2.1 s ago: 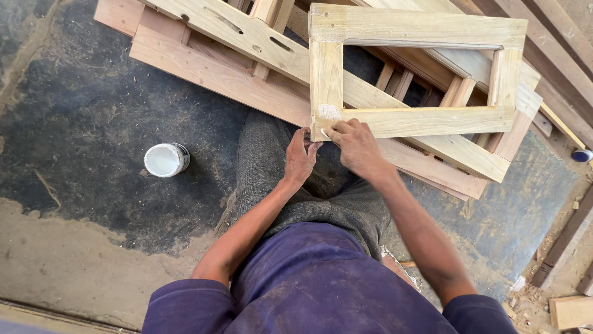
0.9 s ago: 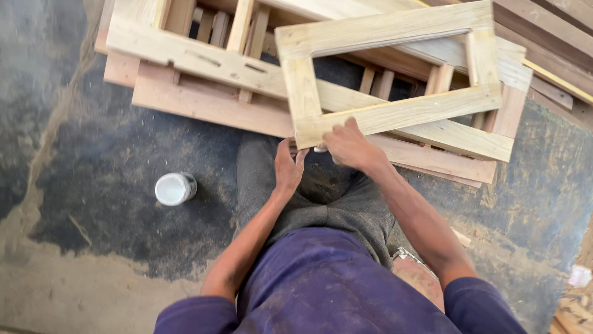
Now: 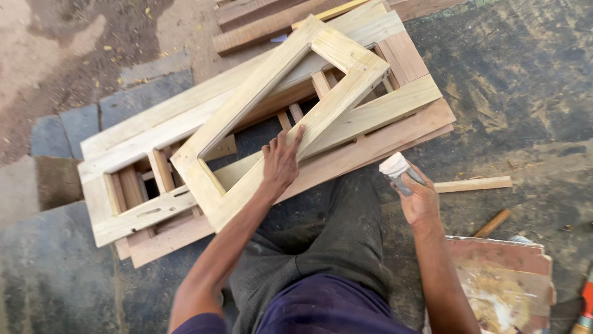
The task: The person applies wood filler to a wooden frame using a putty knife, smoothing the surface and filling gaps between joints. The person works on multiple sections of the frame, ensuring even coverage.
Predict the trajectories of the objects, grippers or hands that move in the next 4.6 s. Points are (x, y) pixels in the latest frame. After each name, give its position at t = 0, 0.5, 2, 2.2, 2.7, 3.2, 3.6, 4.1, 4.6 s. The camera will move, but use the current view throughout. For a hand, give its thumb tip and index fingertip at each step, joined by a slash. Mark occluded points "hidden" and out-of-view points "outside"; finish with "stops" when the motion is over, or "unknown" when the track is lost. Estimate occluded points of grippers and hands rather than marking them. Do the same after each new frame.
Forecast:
small rectangular wooden frame: (280, 122) (256, 130) (250, 142) (251, 142) (259, 149) (252, 155) (251, 158) stops
metal putty knife: (400, 173) (420, 168) (383, 136) (361, 116) (358, 110) (344, 116) (343, 121) (349, 116) (313, 77)
left hand: (289, 157)/(302, 121) (227, 151)/(254, 110) (246, 119)/(225, 99) (245, 116)/(215, 104) (246, 128)/(225, 116) (247, 132)/(225, 118) (249, 134)/(228, 119) stops
right hand: (404, 172)/(402, 157) (426, 174)/(426, 156) (387, 141)/(385, 126) (361, 123)/(358, 107) (358, 115)/(351, 100) (359, 122)/(341, 117) (361, 115)/(343, 120) (363, 111)/(348, 118) (328, 73)/(312, 76)

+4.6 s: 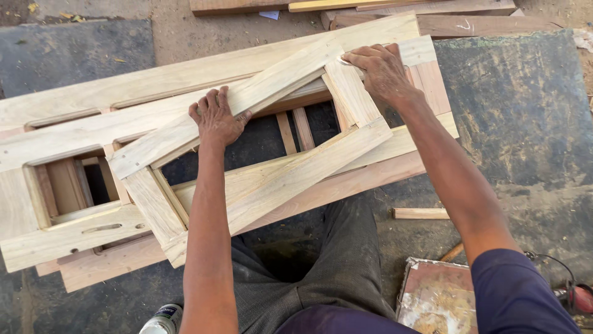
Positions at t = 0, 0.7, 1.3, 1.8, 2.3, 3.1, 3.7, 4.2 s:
small rectangular wooden frame: (250, 147) (254, 146) (254, 141) (259, 144) (255, 149) (264, 149) (263, 150) (266, 143)
metal putty knife: (349, 61) (332, 65) (336, 50) (345, 50) (305, 68) (336, 62) (319, 69) (303, 70)
left hand: (252, 112)/(225, 87) (253, 116)/(228, 91) (255, 118)/(231, 94) (258, 117)/(233, 91) (258, 116)/(234, 92) (265, 115)/(242, 93) (276, 106)/(253, 81) (271, 105)/(246, 81)
right hand: (370, 62)/(348, 59) (353, 65)/(331, 69) (356, 57)/(335, 64) (367, 39)/(344, 54) (320, 79)/(300, 72) (355, 43)/(332, 69) (330, 74)/(316, 76) (317, 72)/(300, 77)

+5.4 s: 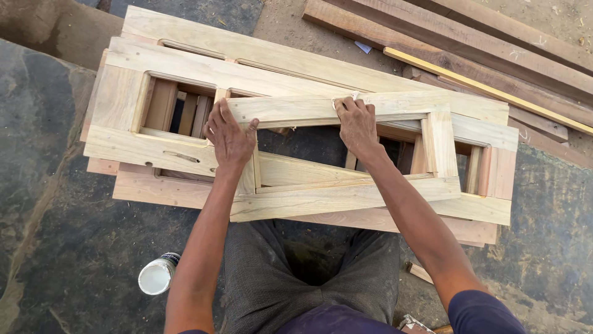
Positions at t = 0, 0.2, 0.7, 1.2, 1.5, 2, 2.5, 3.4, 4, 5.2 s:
small rectangular wooden frame: (341, 155) (334, 155) (333, 154) (332, 155) (330, 155) (333, 151) (334, 151) (334, 150) (343, 151) (329, 147)
metal putty knife: (347, 102) (332, 101) (300, 98) (289, 113) (349, 74) (357, 81) (355, 103) (366, 101) (441, 105) (274, 98)
left hand: (258, 119)/(222, 97) (250, 114)/(213, 98) (249, 115)/(216, 100) (251, 115)/(218, 99) (252, 115)/(221, 99) (252, 114)/(222, 97) (253, 112)/(224, 97) (253, 112)/(224, 97) (258, 110)/(230, 95) (246, 102)/(217, 91)
right hand: (349, 116)/(335, 105) (342, 111)/(326, 104) (309, 111)/(296, 99) (303, 118)/(287, 113) (365, 74)/(338, 79) (362, 81)/(348, 81) (372, 104)/(352, 102) (389, 91)/(366, 109) (468, 92)/(441, 106) (299, 91)/(273, 101)

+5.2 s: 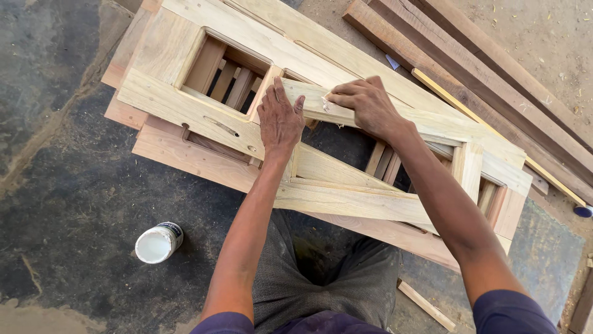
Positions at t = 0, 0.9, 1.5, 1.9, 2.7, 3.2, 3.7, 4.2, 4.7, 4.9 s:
small rectangular wooden frame: (375, 160) (375, 159) (375, 157) (378, 157) (376, 158) (375, 161) (378, 159) (380, 163) (369, 172) (359, 166)
metal putty knife: (332, 99) (338, 111) (302, 99) (291, 83) (293, 79) (315, 97) (359, 112) (318, 109) (437, 184) (486, 226)
left hand: (303, 96)/(276, 77) (292, 95)/(267, 76) (285, 91)/(262, 76) (268, 89)/(247, 79) (267, 89)/(247, 79) (269, 88)/(249, 78) (271, 86)/(251, 76) (274, 86)/(255, 77) (274, 105)/(258, 89) (286, 101)/(263, 88)
right hand: (359, 99)/(329, 102) (366, 110)/(337, 116) (312, 113)/(304, 94) (302, 98)/(291, 81) (316, 72)/(293, 81) (341, 83)/(315, 102) (370, 113)/(353, 114) (335, 113)/(318, 116) (434, 190)/(434, 174) (478, 227)/(485, 215)

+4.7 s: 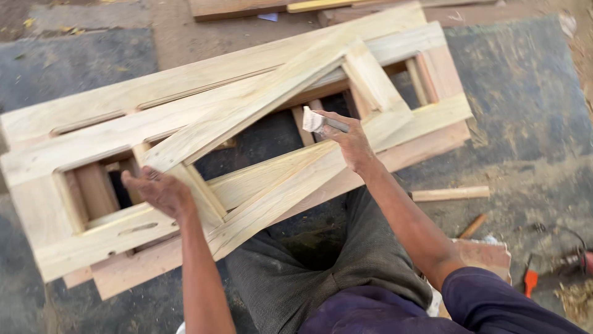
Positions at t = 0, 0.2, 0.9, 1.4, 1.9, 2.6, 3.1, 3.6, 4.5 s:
small rectangular wooden frame: (281, 147) (273, 146) (266, 145) (265, 147) (265, 148) (267, 142) (269, 141) (274, 145) (266, 129)
metal putty knife: (322, 122) (402, 114) (386, 112) (385, 112) (391, 132) (414, 122) (379, 139) (379, 143) (197, 150)
left hand: (145, 174)/(122, 174) (150, 164)/(124, 170) (150, 162)/(140, 171) (158, 162)/(143, 167) (156, 160)/(141, 167) (157, 159)/(140, 167) (161, 160)/(147, 168) (165, 158)/(147, 165) (122, 162)/(117, 166)
right hand: (323, 131)/(314, 115) (396, 121)/(396, 104) (383, 130)/(384, 109) (401, 109)/(378, 111) (412, 127)/(389, 133) (417, 130)/(405, 114) (371, 159)/(376, 138) (380, 162)/(378, 142) (217, 157)/(190, 146)

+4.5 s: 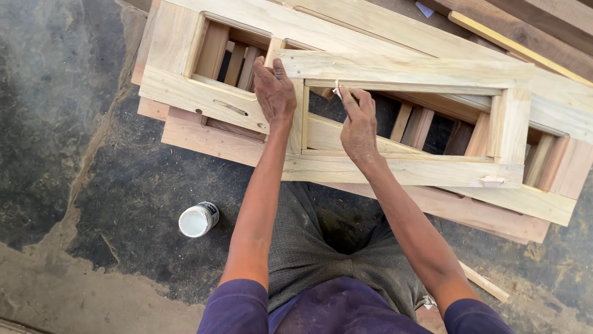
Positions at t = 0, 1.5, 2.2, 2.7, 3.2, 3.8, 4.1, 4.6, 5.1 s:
small rectangular wooden frame: (403, 119) (390, 120) (393, 116) stops
metal putty knife: (340, 93) (330, 72) (317, 82) (318, 83) (317, 82) (317, 82) (315, 84) (313, 89) (321, 76)
left hand: (276, 58)/(264, 58) (283, 56)/(272, 59) (287, 57)/(274, 58) stops
right hand: (349, 111)/(340, 86) (346, 86)/(328, 72) (325, 104)/(315, 83) (321, 109)/(313, 81) (316, 107)/(310, 82) (322, 103)/(320, 80) (312, 100)/(311, 79) (330, 101)/(311, 91) (340, 94)/(319, 77)

